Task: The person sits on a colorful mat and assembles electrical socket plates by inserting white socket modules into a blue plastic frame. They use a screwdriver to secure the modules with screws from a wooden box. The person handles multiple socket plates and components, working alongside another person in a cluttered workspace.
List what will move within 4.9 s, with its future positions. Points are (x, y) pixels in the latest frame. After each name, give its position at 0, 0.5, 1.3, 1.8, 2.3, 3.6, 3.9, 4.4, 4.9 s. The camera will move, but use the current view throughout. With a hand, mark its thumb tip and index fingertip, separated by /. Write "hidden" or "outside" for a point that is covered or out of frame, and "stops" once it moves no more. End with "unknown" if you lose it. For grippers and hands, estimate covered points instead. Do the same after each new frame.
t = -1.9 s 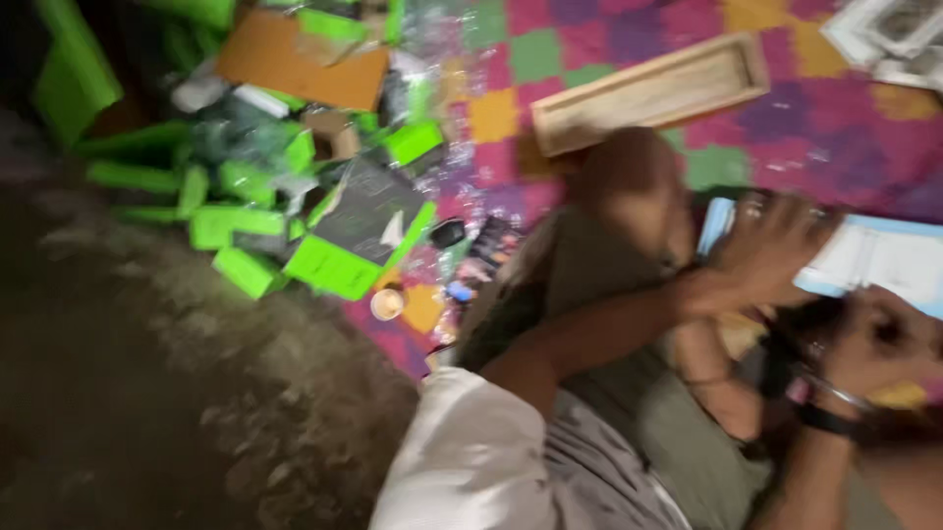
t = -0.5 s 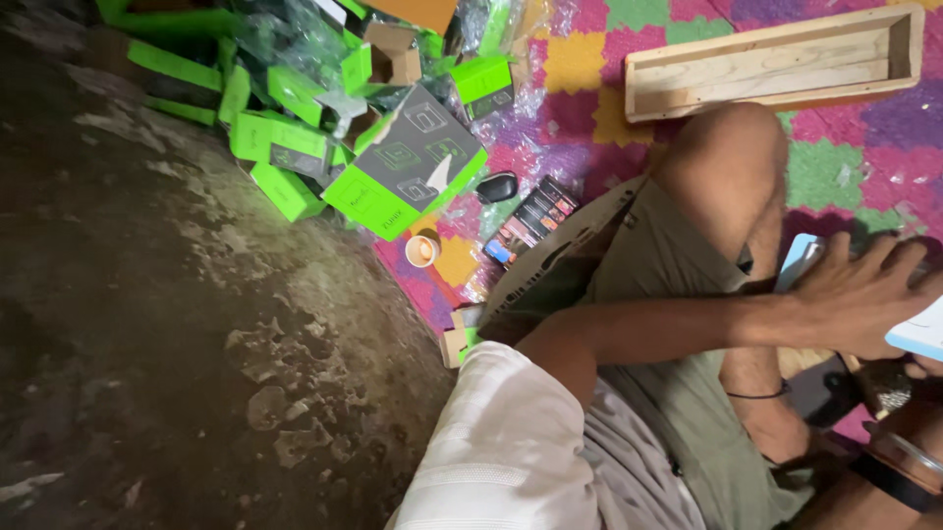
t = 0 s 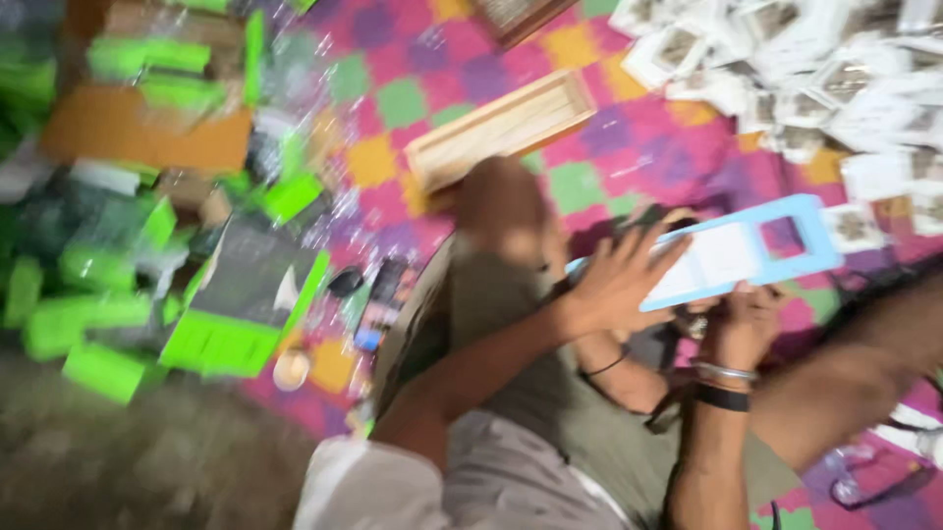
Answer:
blue plastic frame with white socket modules: (710, 258) (711, 275) (663, 280) (659, 298) (677, 312) (672, 311) stops
left hand: (663, 317)/(689, 235) (697, 322)/(772, 278) (645, 299)/(670, 286) (642, 307)/(678, 298) (660, 321)/(691, 319) (659, 322)/(692, 318) (660, 320)/(693, 316) (656, 324)/(673, 329) (661, 339)/(672, 329)
right hand: (741, 286)/(733, 282) (752, 290)/(733, 298) (693, 281)/(701, 281) (730, 287)/(730, 282) (733, 283)/(729, 281) (761, 290)/(729, 284) (767, 287)/(733, 284) (744, 285)/(736, 270) (733, 283)/(709, 287)

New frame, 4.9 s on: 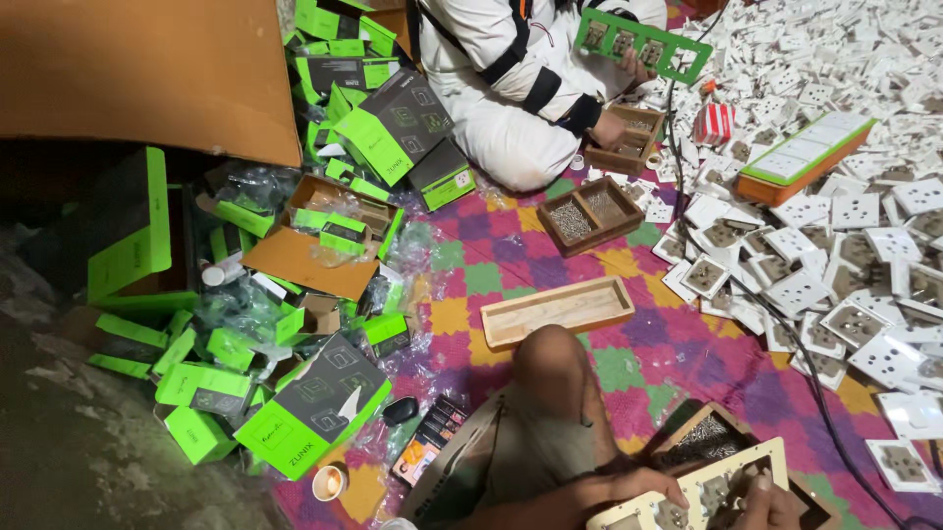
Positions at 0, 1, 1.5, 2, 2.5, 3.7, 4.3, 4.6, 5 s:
blue plastic frame with white socket modules: (695, 495) (689, 509) (700, 504) (700, 493) (702, 469) (709, 483) stops
left hand: (688, 524)/(701, 519) (704, 529)/(722, 466) outside/(715, 477) (683, 503)/(703, 479) (671, 481)/(693, 452) (678, 499)/(696, 471) (674, 502)/(691, 471) (682, 505)/(697, 468) (687, 513)/(703, 473)
right hand: (764, 480)/(741, 481) (752, 473)/(744, 471) (763, 473)/(764, 482) (795, 479)/(794, 490) (742, 506)/(757, 511) (723, 486)/(725, 476) (723, 480)/(728, 472) (716, 480)/(721, 477) (722, 487)/(731, 484)

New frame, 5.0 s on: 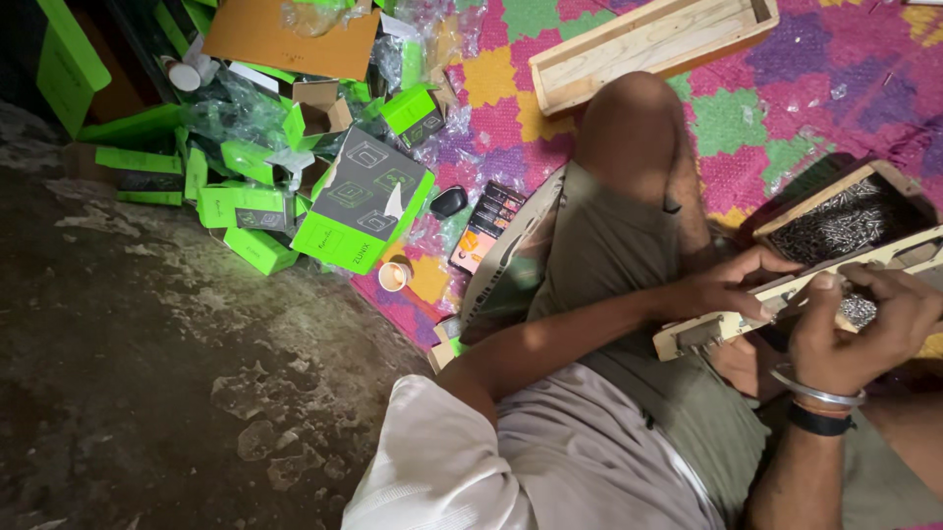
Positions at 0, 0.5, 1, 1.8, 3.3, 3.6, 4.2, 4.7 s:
blue plastic frame with white socket modules: (803, 291) (800, 296) (794, 300) (832, 317) outside (899, 343) (847, 336) (817, 332)
left hand: (766, 317)/(799, 271) (764, 318)/(796, 280) (765, 317)/(800, 279) (798, 376)/(840, 314) (898, 397)/(918, 296) (713, 280)/(709, 242) (478, 214)/(476, 210) (484, 214)/(482, 213)
right hand: (825, 295)/(838, 291) (827, 295)/(842, 301) (829, 296)/(848, 300) (894, 320)/(831, 277) outside outside unknown

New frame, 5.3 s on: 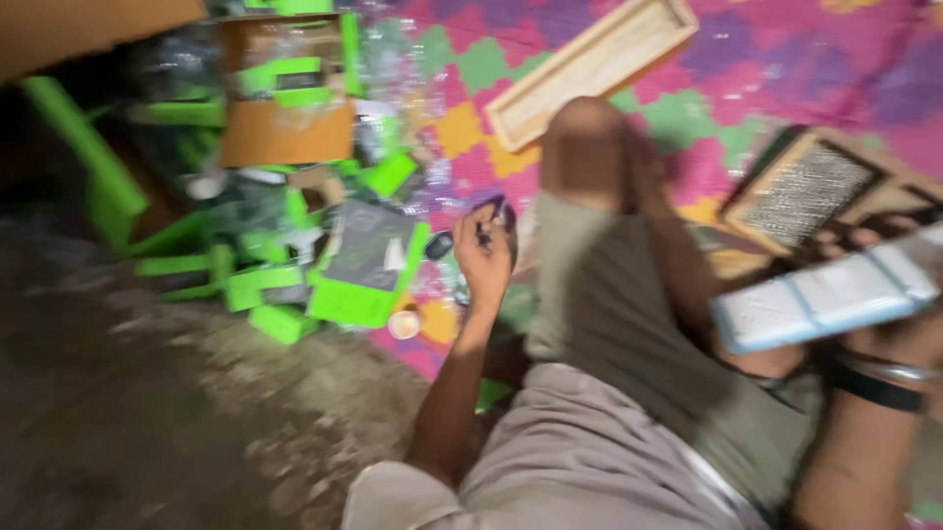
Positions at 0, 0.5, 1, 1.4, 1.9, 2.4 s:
blue plastic frame with white socket modules: (855, 291) outside (866, 215) (854, 131) (830, 133) (822, 148)
left hand: (498, 229)/(495, 219) (825, 348)/(839, 231) (811, 262)/(839, 147) (790, 187)/(822, 78) (780, 182)/(806, 88) (779, 184)/(811, 93)
right hand: (941, 267)/(905, 239) outside outside (886, 247)/(905, 239) (779, 242)/(797, 227) (812, 225)/(813, 226)

